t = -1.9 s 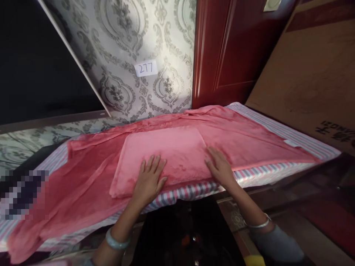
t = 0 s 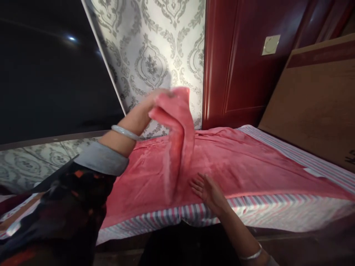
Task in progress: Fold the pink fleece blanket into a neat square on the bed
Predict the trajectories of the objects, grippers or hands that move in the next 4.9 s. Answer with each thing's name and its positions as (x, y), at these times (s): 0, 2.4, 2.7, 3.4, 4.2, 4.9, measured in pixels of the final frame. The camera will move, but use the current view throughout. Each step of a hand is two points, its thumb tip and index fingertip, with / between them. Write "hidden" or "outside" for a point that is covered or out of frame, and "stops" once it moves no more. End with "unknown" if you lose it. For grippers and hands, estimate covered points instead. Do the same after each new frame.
folded pink fleece blanket: (176, 137) (171, 169) (171, 170) (176, 171) (174, 168) (174, 168)
left hand: (176, 105)/(176, 106) (134, 182)/(133, 182) (139, 168)/(136, 165) (149, 152)/(149, 149) (142, 174)/(140, 165) (169, 186)/(169, 170)
right hand: (205, 175)/(196, 174) (216, 176)/(219, 174) (211, 163)/(212, 158) (200, 148)/(201, 144) (212, 172)/(215, 162) (185, 185)/(185, 170)

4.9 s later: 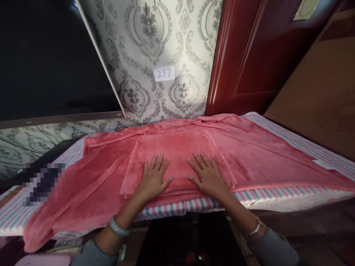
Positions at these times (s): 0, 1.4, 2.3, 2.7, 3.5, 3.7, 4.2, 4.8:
left hand: (171, 177)/(169, 161) (195, 140)/(195, 133) (203, 137)/(201, 133) (181, 146)/(185, 140) (162, 139)/(162, 135) (157, 158)/(159, 148) (157, 196)/(159, 177) (157, 197)/(159, 179)
right hand: (188, 176)/(187, 161) (193, 176)/(190, 163) (193, 185)/(191, 167) (173, 181)/(166, 169) (168, 188)/(160, 174) (168, 185)/(161, 174) (144, 163)/(139, 155) (146, 142)/(146, 137)

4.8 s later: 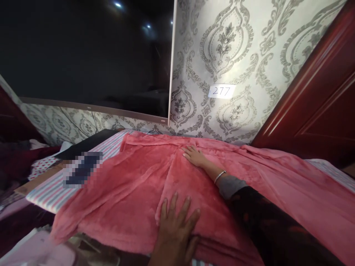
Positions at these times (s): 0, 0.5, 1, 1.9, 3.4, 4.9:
left hand: (192, 233)/(200, 211) (196, 236)/(202, 214) (192, 232)/(200, 214) (194, 170)/(192, 159) (232, 171)/(228, 160) (218, 170)/(214, 159)
right hand: (183, 154)/(181, 148) (173, 175)/(169, 163) (175, 158)/(174, 151) (235, 163)/(233, 159) (250, 169)/(245, 162) (222, 168)/(218, 158)

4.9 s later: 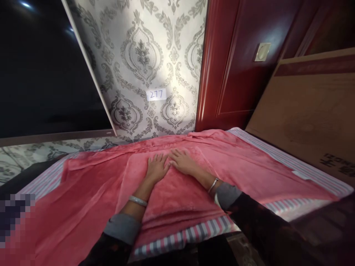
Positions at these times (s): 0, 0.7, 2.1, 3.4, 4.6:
left hand: (169, 164)/(167, 156) (170, 164)/(168, 156) (201, 242)/(199, 211) (161, 227)/(161, 203) (169, 202)/(169, 183)
right hand: (171, 161)/(168, 154) (201, 160)/(202, 152) (204, 198)/(198, 184) (189, 211)/(183, 193) (196, 182)/(192, 166)

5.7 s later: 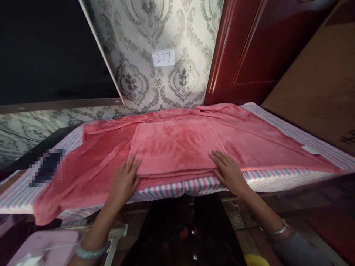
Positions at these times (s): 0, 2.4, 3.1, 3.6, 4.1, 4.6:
folded pink fleece blanket: (176, 146) (177, 156) stops
left hand: (137, 175)/(141, 161) (142, 126)/(140, 128) (165, 132)/(161, 127) (146, 133)/(142, 129) (175, 135)/(175, 127) (176, 138)/(176, 130)

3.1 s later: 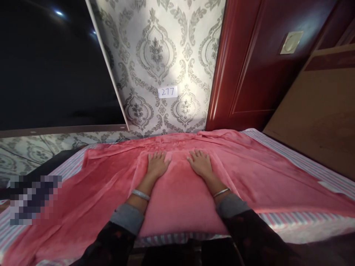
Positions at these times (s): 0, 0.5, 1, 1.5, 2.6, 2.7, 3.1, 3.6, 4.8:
folded pink fleece blanket: (180, 188) (180, 188) (180, 188) (180, 188) (180, 187) (180, 188) (179, 177) (179, 164) (179, 186)
left hand: (169, 159)/(165, 152) (149, 159)/(145, 154) (179, 163)/(178, 154) (180, 166)/(179, 157) unknown
right hand: (189, 157)/(190, 152) (207, 157)/(208, 153) (186, 160)/(184, 152) (185, 163)/(183, 156) (211, 157)/(215, 152) (210, 156)/(214, 155) (213, 140)/(214, 140) (234, 162)/(235, 159) (217, 165)/(215, 156)

